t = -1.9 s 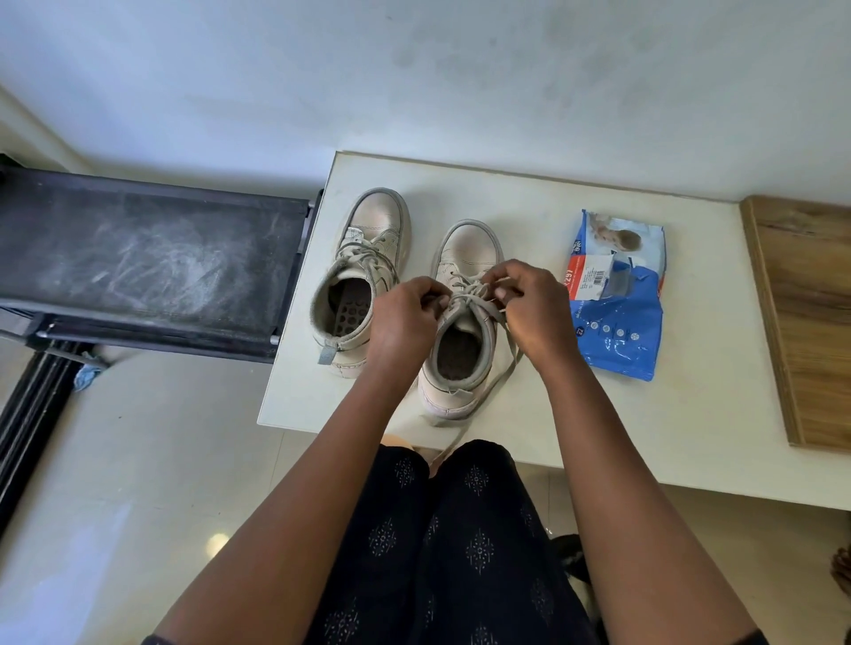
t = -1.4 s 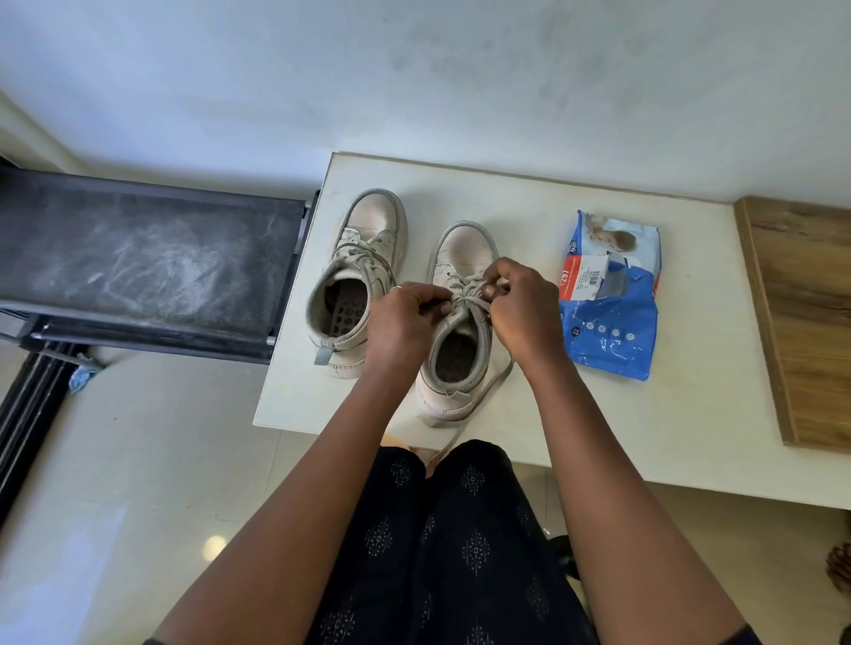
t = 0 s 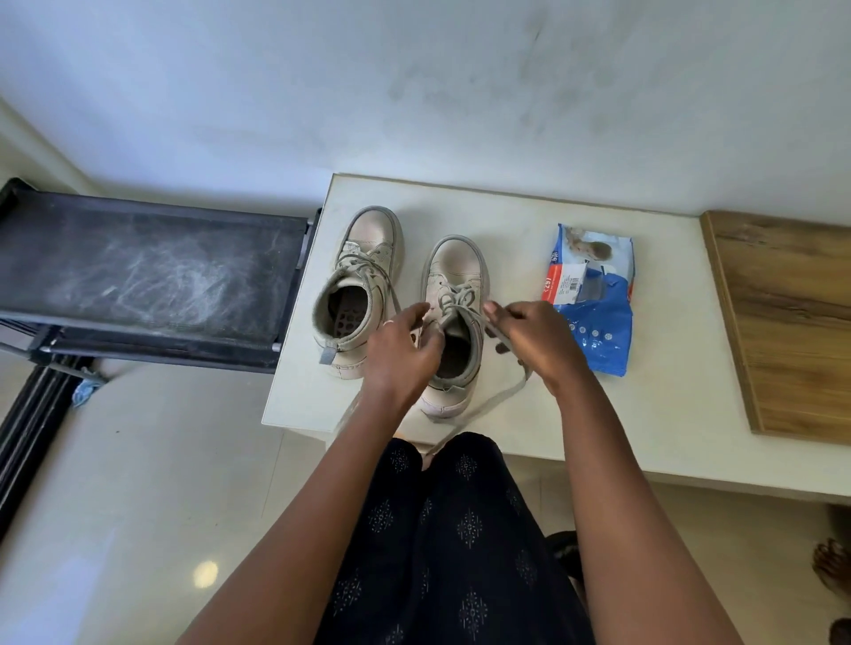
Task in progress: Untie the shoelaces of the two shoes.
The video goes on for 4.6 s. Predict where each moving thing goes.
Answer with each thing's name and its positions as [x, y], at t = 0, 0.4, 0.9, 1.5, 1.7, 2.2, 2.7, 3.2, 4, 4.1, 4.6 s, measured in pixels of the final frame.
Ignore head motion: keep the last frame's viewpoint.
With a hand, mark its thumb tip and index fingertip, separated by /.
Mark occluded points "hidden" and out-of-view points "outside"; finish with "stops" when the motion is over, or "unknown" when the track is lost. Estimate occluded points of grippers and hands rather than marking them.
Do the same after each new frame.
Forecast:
left hand: [445, 324]/[429, 304] [429, 343]/[448, 309] [430, 343]/[434, 329] [434, 340]/[432, 315] [452, 318]/[449, 300] [455, 255]/[456, 278] [426, 118]/[446, 122] [421, 85]/[450, 100] [445, 304]/[441, 308] [444, 307]/[445, 314] [434, 303]/[439, 312]
right hand: [481, 302]/[488, 334] [491, 319]/[500, 340] [522, 250]/[526, 287] [535, 240]/[510, 272] [540, 336]/[523, 290] [473, 342]/[477, 338] [465, 331]/[471, 335] [464, 338]/[470, 339] [470, 304]/[474, 303] [461, 303]/[472, 309] [485, 320]/[483, 300]

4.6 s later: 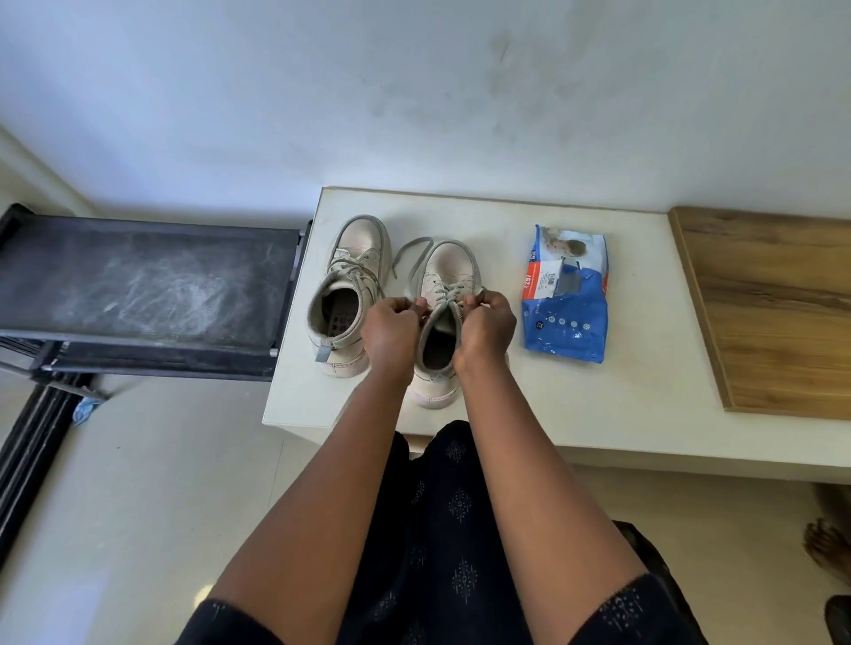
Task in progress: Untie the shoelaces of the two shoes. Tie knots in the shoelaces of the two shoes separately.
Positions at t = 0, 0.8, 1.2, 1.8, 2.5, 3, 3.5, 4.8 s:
grey shoelace: [445, 295] [453, 278] [459, 226] [471, 179] [463, 180] [456, 159] [460, 145] [467, 147]
left hand: [420, 300]/[425, 309] [432, 228]/[436, 217] [448, 93]/[462, 90] outside outside outside/[498, 2] [477, 1]/[474, 41] [473, 76]/[513, 12]
right hand: [469, 314]/[465, 295] [476, 227]/[500, 208] [521, 73]/outside outside outside outside outside [519, 57]/[490, 68]

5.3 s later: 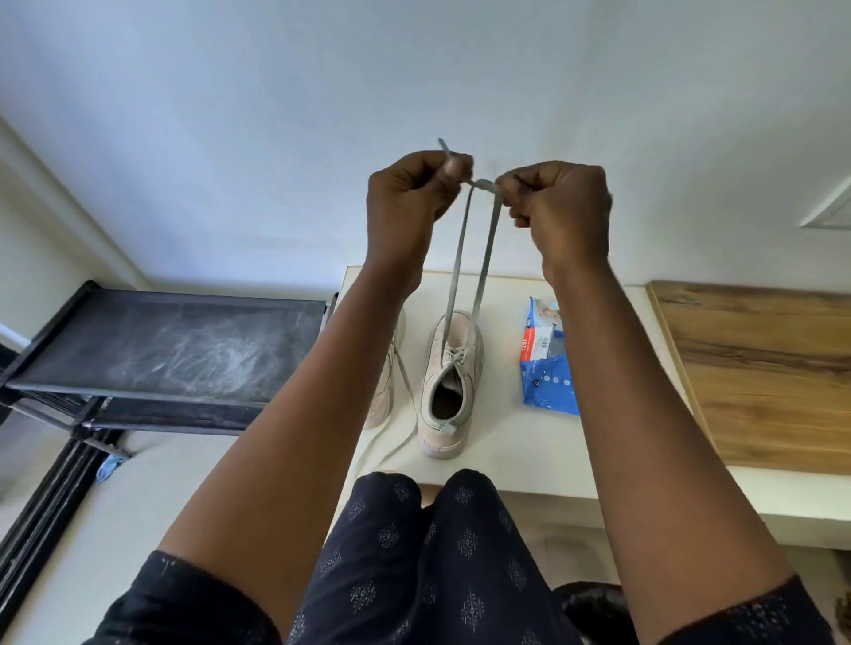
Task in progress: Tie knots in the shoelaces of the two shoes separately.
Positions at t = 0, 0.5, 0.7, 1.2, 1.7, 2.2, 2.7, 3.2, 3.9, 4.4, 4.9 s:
grey shoelace: [472, 239] [465, 269] [460, 314] [450, 359] [453, 362] [453, 361] [453, 365] [457, 374] [458, 375] [465, 360] [463, 352]
left hand: [462, 171]/[475, 171] [380, 210]/[389, 222] [418, 283]/[399, 284] [344, 348]/[331, 360] [367, 316]/[362, 307] [449, 367]/[439, 360] [428, 368]/[428, 369] [441, 389]/[440, 392] [429, 367]/[435, 388] [439, 346]/[457, 338] [452, 350]/[459, 351]
right hand: [514, 196]/[498, 190] [539, 260]/[554, 238] [500, 292]/[514, 302] [542, 345]/[579, 344] [532, 367]/[541, 355] [462, 357]/[464, 355] [482, 362]/[473, 361] [484, 370]/[474, 368] [488, 378]/[501, 398] [496, 344]/[490, 336] [456, 340]/[460, 326]

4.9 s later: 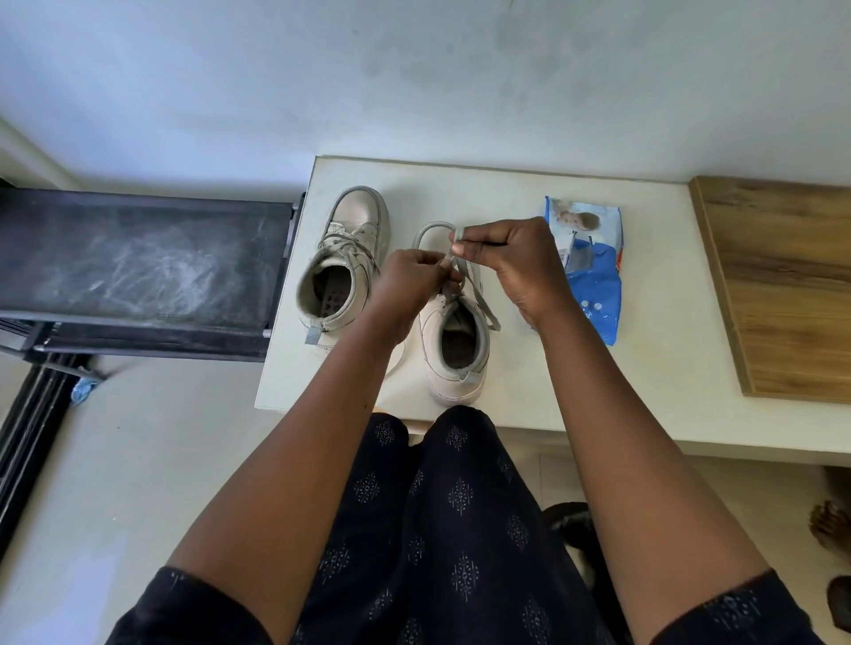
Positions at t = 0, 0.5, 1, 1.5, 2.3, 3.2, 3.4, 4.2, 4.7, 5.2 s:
beige sneaker: [453, 317] [453, 317] [453, 317] [453, 317] [453, 317] [453, 317] [453, 317] [454, 316] [456, 315] [487, 290]
grey shoelace: [460, 267] [464, 271] [461, 271] [464, 270] [454, 284] [464, 281] [461, 288] [459, 294] [493, 266] [493, 266]
left hand: [445, 264]/[454, 266] [459, 264]/[465, 276] [450, 264]/[462, 276] [453, 261]/[456, 279] [457, 287]/[424, 271] [464, 272]/[447, 280] [451, 284]/[439, 308] [445, 307]/[422, 337] [477, 340]/[435, 305] [497, 311]/[469, 275]
right hand: [452, 252]/[457, 232] [444, 243]/[446, 229] [459, 253]/[459, 251] [484, 237]/[475, 240] [469, 274]/[456, 269] [465, 277]/[455, 277] [472, 272]/[456, 274] [484, 271]/[469, 275] [506, 287]/[491, 272] [539, 274]/[523, 266]

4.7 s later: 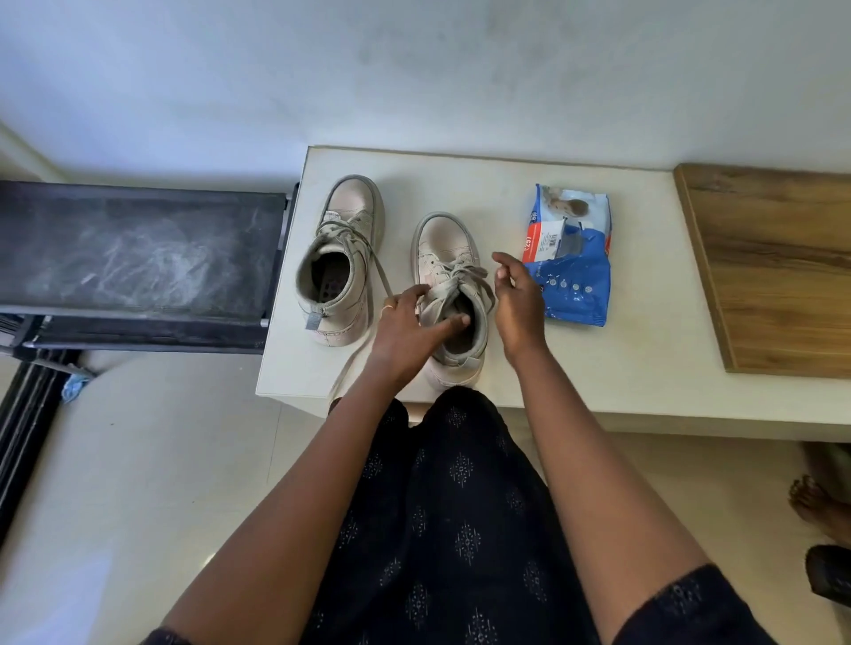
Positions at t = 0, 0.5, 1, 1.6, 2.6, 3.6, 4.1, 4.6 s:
beige sneaker: [452, 298] [482, 273] stops
beige sneaker: [339, 259] [339, 259] [342, 259] [356, 270] [379, 284] stops
grey shoelace: [344, 233] [344, 233] [344, 233] [344, 233] [349, 261] [372, 255] stops
left hand: [473, 321]/[432, 290] [493, 292]/[463, 259] [322, 228]/[312, 210] [352, 239]/[334, 221] [238, 182]/[226, 195] [362, 259]/[363, 248] [359, 256]/[371, 250] [362, 268]/[365, 263]
right hand: [500, 271]/[485, 257] [532, 257]/[516, 251] [391, 239]/[397, 231] [376, 287]/[389, 262] [407, 299]/[419, 282] [395, 250]/[387, 253] [393, 247]/[386, 246] [413, 265]/[391, 258]

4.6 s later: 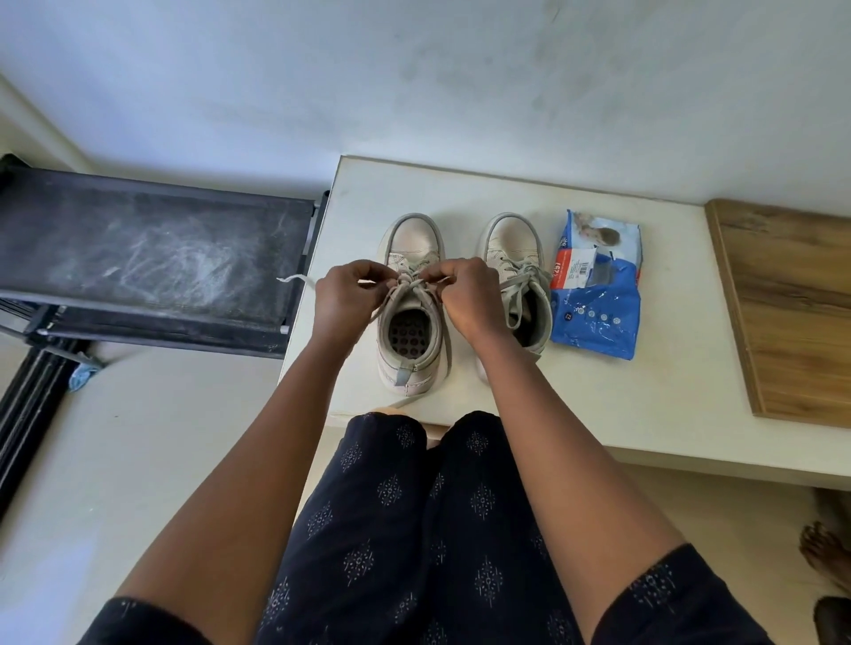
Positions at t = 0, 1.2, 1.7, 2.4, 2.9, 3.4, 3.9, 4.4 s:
grey shoelace: [410, 279] [413, 277] [412, 282] [413, 297] [418, 304] [414, 304] [404, 297] [411, 292]
left hand: [392, 284]/[396, 280] [393, 272]/[408, 266] [385, 287]/[400, 281] [398, 323]/[376, 340] [387, 339]/[393, 313] [384, 340]/[388, 314] [373, 283]/[368, 293] [384, 267]/[379, 296]
right hand: [444, 285]/[422, 276] [440, 277]/[430, 273] [437, 285]/[426, 272] [436, 298]/[442, 306] [444, 290]/[438, 300] [459, 232]/[454, 234] [449, 315]/[450, 305] [436, 321]/[435, 311]

